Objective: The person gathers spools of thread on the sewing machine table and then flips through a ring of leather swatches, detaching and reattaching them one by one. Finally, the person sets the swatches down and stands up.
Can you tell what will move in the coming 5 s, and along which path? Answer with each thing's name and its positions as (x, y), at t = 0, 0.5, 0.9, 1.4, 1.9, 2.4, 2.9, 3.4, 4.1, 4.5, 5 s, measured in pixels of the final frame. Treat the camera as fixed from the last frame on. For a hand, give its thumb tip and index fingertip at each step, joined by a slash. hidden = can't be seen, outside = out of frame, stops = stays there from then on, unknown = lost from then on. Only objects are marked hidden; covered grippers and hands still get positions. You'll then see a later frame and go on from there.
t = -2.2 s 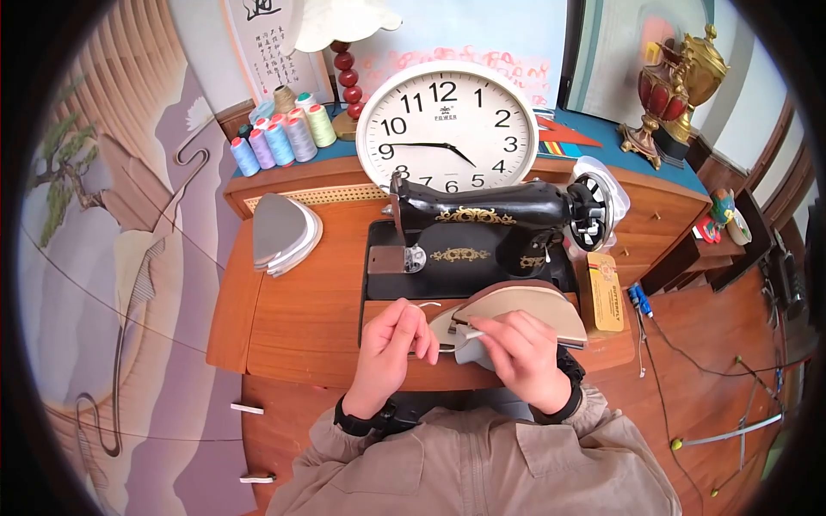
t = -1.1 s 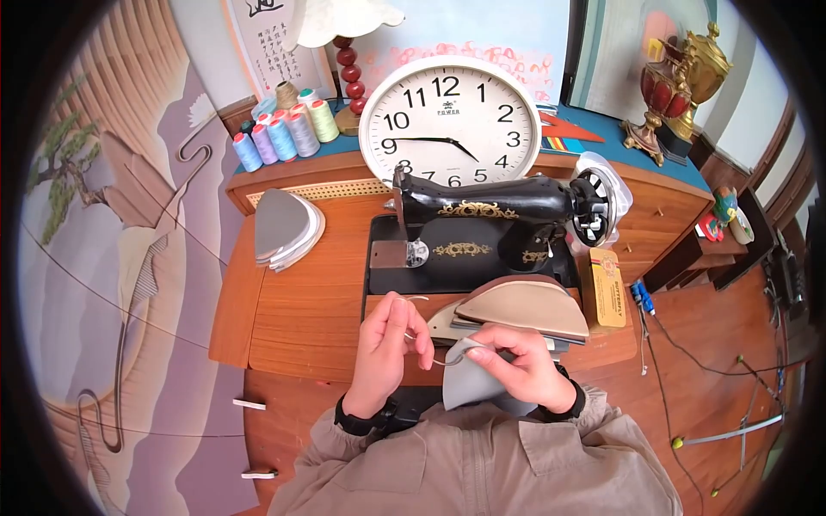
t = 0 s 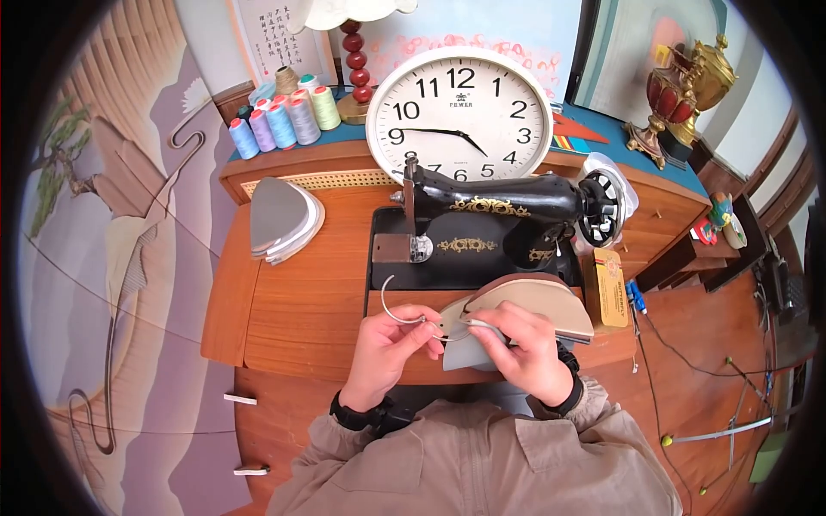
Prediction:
metal binder ring: (423, 321) (447, 319) (469, 321) (455, 349) (408, 317) (421, 318) (462, 331) (462, 331) (446, 341) (436, 342) (416, 339)
gray leather swatch: (465, 352) (495, 350) (502, 356) (485, 377) (427, 360) (433, 362) (461, 371) (470, 370) (459, 370) (440, 372) (417, 370)
beige leather swatch: (536, 301) (536, 301) (536, 301) (536, 301) (536, 301) (541, 303) (518, 317) (523, 316) (491, 319) (459, 322) (451, 324)
left hand: (431, 326)/(436, 316) (453, 322)/(458, 315) (472, 325)/(483, 319) (460, 365)/(479, 334) (398, 318)/(416, 316) (409, 318)/(426, 321) (452, 327)/(465, 330) (452, 320)/(466, 331) (432, 337)/(459, 321) (423, 343)/(434, 332) (390, 325)/(404, 334)
right hand: (475, 329)/(478, 319) (504, 330)/(500, 330) (504, 339)/(504, 332) (498, 326)/(490, 318) (482, 318)/(481, 305) (495, 310)/(491, 300) (511, 321)/(501, 313) (507, 336)/(501, 326) (487, 356)/(475, 346) (469, 338)/(463, 333) (450, 352)/(445, 339)

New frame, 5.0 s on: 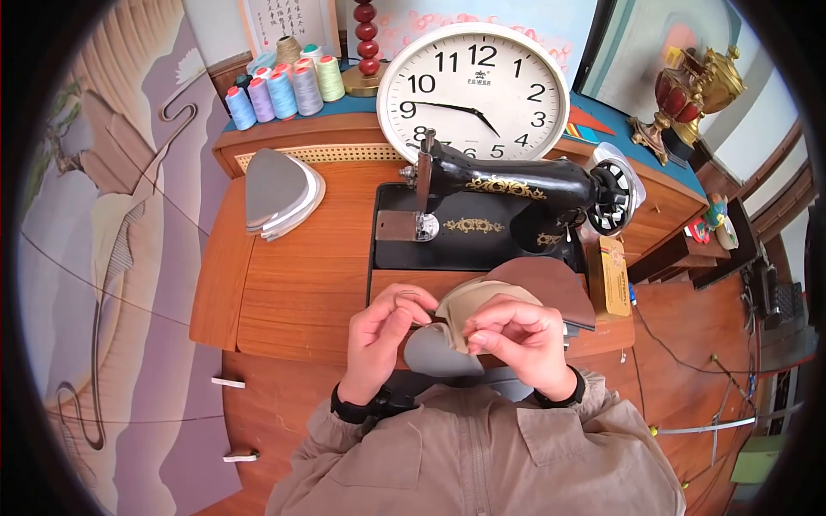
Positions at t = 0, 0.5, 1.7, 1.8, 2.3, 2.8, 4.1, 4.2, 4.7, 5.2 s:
metal binder ring: (439, 322) (462, 333) (446, 307) (444, 306) (351, 320) (450, 309) (486, 332) (484, 332) (450, 339) (421, 315)
gray leather swatch: (439, 356) (467, 360) (477, 354) (472, 353) (434, 383) (461, 357) (493, 366) (494, 369) (463, 367) (441, 359)
beige leather swatch: (475, 307) (503, 309) (520, 328) (519, 329) (460, 369) (490, 350) (535, 365) (538, 368) (494, 368) (464, 354)
brown leather swatch: (547, 281) (547, 281) (547, 281) (547, 281) (547, 281) (553, 284) (538, 305) (538, 304) (502, 309) (485, 321)
left hand: (411, 307)/(423, 316) (426, 335)/(444, 353) (448, 310)/(463, 306) (444, 308)/(460, 306) (331, 322)/(371, 326) (446, 308)/(466, 313) (486, 335)/(503, 331) (480, 330)/(498, 320) (449, 341)/(472, 337) (412, 309)/(437, 312)
right hand: (477, 336)/(471, 323) (512, 324)/(511, 312) (515, 314)/(513, 292) (516, 317)/(514, 293) (511, 311)/(511, 295) (504, 296)/(499, 285) (521, 342)/(520, 336) (516, 344)/(514, 334) (500, 343)/(492, 320) (505, 331)/(502, 296)

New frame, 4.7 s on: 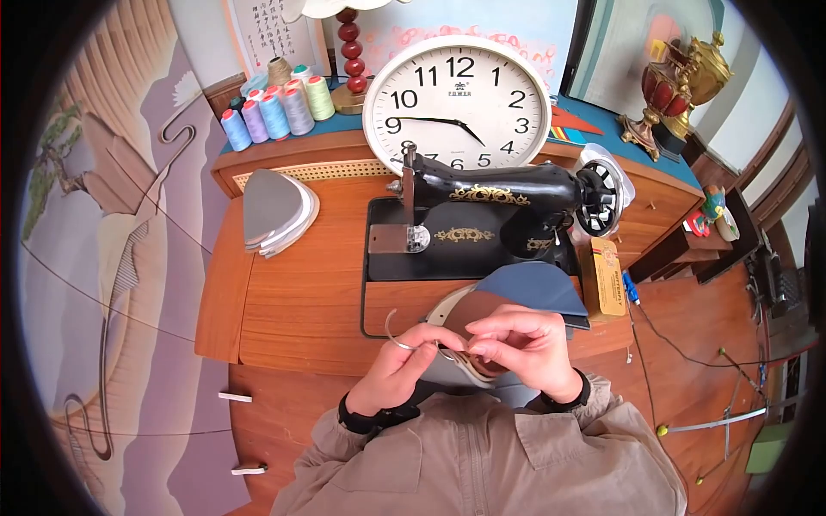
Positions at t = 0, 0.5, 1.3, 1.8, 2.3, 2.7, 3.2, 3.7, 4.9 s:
metal binder ring: (432, 344) (407, 322) (378, 329) (413, 332) (402, 332) (389, 332) (399, 329) (420, 328) (414, 342)
gray leather swatch: (447, 372) (427, 364) (422, 387) (443, 382) (428, 378) (411, 376) (417, 376) (436, 375) (433, 379)
beige leather swatch: (470, 370) (444, 359) (430, 385) (453, 380) (444, 379) (427, 377) (433, 376) (452, 375) (449, 379)
brown leather swatch: (480, 313) (469, 327) (476, 391) (501, 376) (479, 375) (458, 373) (465, 373) (491, 372) (475, 383)
blue leather swatch: (537, 286) (537, 286) (537, 286) (537, 286) (540, 281) (527, 284) (532, 283) (537, 286) (494, 323)
left hand: (432, 346)/(456, 343) (397, 317)/(422, 319) (359, 319)/(385, 329) (397, 320)/(423, 330) (387, 323)/(413, 332) (375, 317)/(399, 329) (386, 320)/(412, 328) (408, 315)/(430, 327) (414, 335)/(430, 339)
right hand: (482, 347)/(473, 325) (495, 336)/(490, 302) (503, 314)/(499, 299) (503, 309)/(498, 299) (503, 309)/(496, 294) (494, 310)/(498, 303) (496, 311)/(494, 302) (494, 312)/(493, 300) (475, 344)/(473, 334)

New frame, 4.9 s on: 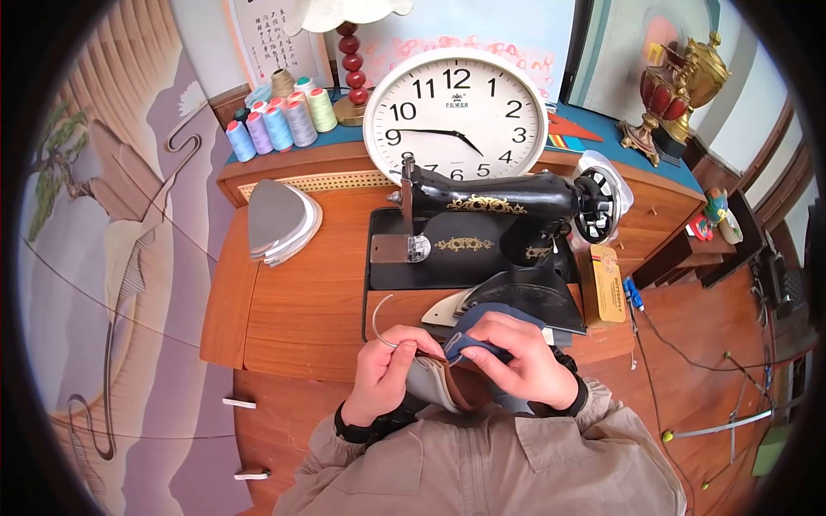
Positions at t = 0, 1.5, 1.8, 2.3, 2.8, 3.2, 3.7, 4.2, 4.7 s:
metal binder ring: (410, 348) (436, 338) (419, 341) (419, 306) (420, 328) (428, 327) (408, 325) (422, 331) (412, 338)
gray leather swatch: (429, 384) (449, 384) (439, 378) (434, 351) (440, 363) (436, 371) (426, 373) (434, 377) (425, 382)
beige leather swatch: (444, 384) (466, 382) (459, 375) (457, 347) (460, 357) (455, 371) (444, 374) (454, 379) (441, 382)
brown leather swatch: (467, 387) (478, 384) (470, 376) (470, 351) (473, 356) (474, 377) (463, 380) (469, 387) (460, 391)
blue leather swatch: (490, 330) (492, 378) (485, 371) (485, 345) (477, 345) (484, 364) (477, 366) (481, 373) (470, 375)
black leather swatch: (532, 295) (532, 295) (532, 295) (532, 295) (532, 295) (532, 295) (532, 295) (527, 300) (474, 327)
left hand: (410, 341)/(427, 345) (429, 335)/(458, 330) (420, 336)/(443, 328) (421, 303)/(443, 302) (422, 321)/(454, 317) (429, 329)/(452, 333) (405, 316)/(425, 321) (423, 327)/(443, 331) (413, 332)/(435, 336)
right hand: (469, 350)/(468, 341) (473, 348)/(470, 331) (468, 338)/(459, 308) (466, 317)/(461, 273) (460, 326)/(459, 318) (479, 323)/(473, 320) (496, 317)/(492, 300) (487, 318)/(483, 302) (467, 336)/(463, 324)

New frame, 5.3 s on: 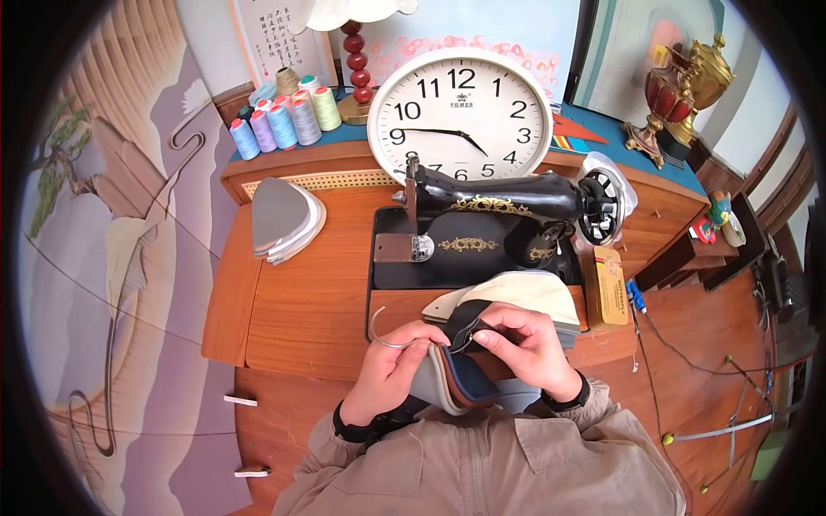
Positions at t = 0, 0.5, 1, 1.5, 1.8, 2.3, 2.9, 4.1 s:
metal binder ring: (423, 342) (436, 342) (430, 343) (418, 344) (418, 344) (417, 348) (434, 323) (439, 326)
gray leather swatch: (430, 383) (439, 382) (437, 382) (425, 384) (425, 385) (437, 379) (446, 365) (460, 358)
beige leather swatch: (443, 384) (451, 382) (448, 382) (437, 384) (436, 385) (452, 378) (464, 365) (478, 361)
brown leather swatch: (457, 391) (462, 387) (460, 387) (448, 390) (448, 390) (469, 382) (475, 368) (487, 361)
blue leather swatch: (472, 379) (479, 379) (477, 377) (466, 378) (465, 379) (477, 376) (484, 369) (495, 361)
black leather swatch: (472, 324) (486, 321) (481, 321) (478, 340) (478, 344) (456, 337) (467, 312) (485, 327)
left hand: (425, 337)/(442, 341) (437, 337)/(452, 341) (431, 336)/(447, 341) (416, 337)/(433, 343) (416, 338)/(432, 342) (426, 341)/(444, 340) (403, 324)/(419, 326) (434, 328)/(439, 320)
right hand: (479, 336)/(472, 333) (483, 338)/(482, 331) (481, 338)/(479, 331) (468, 342)/(471, 333) (462, 350)/(460, 333) (470, 347)/(466, 340) (486, 316)/(486, 312) (488, 336)/(483, 322)

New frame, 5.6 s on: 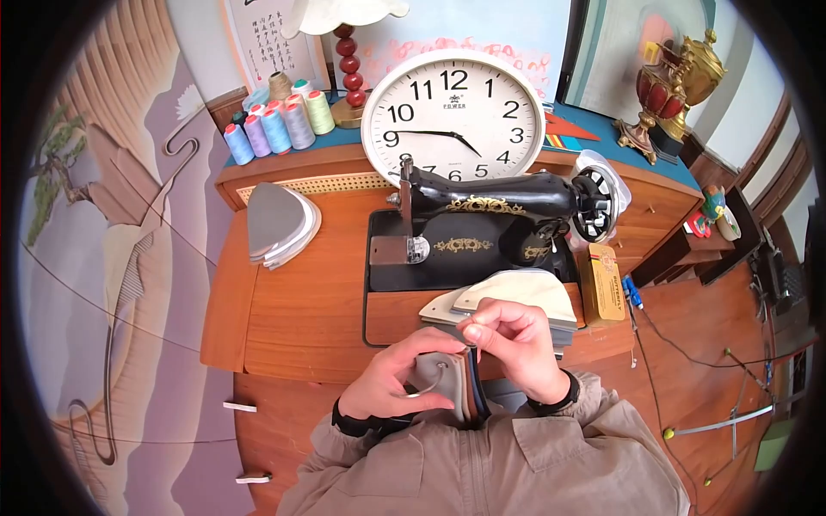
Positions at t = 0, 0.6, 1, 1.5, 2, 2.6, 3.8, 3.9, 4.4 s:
metal binder ring: (441, 361) (422, 334) (429, 315) (425, 308) (416, 310) (400, 314) (452, 328) stops
gray leather swatch: (439, 383) (432, 384) (438, 379) (437, 372) (429, 375) (415, 378) (454, 383) stops
beige leather swatch: (461, 387) (449, 382) (453, 377) (453, 371) (445, 374) (432, 376) (470, 381) stops
brown leather swatch: (469, 388) (458, 384) (463, 378) (465, 372) (459, 375) (445, 378) (477, 383) stops
blue leather swatch: (476, 390) (465, 385) (472, 378) (472, 370) (468, 372) (454, 376) (485, 383) stops
black leather swatch: (483, 391) (472, 386) (480, 380) (481, 376) (477, 379) (463, 383) (491, 385) stops
cream leather swatch: (529, 290) (529, 290) (529, 290) (529, 290) (536, 287) (528, 288) (491, 314) (494, 314) (499, 318)
left hand: (450, 392)/(461, 347) (429, 357)/(444, 332) (432, 338)/(443, 326) (425, 331)/(442, 309) (417, 332)/(435, 312) (401, 334)/(419, 315) (454, 350)/(475, 330) stops
right hand: (469, 332)/(463, 330) (459, 333)/(458, 329) (472, 318)/(468, 320) (494, 313)/(492, 297) (489, 305)/(491, 300) (471, 297)/(473, 291) (499, 315)/(489, 312) (502, 317)/(495, 311) (498, 326)/(497, 316)

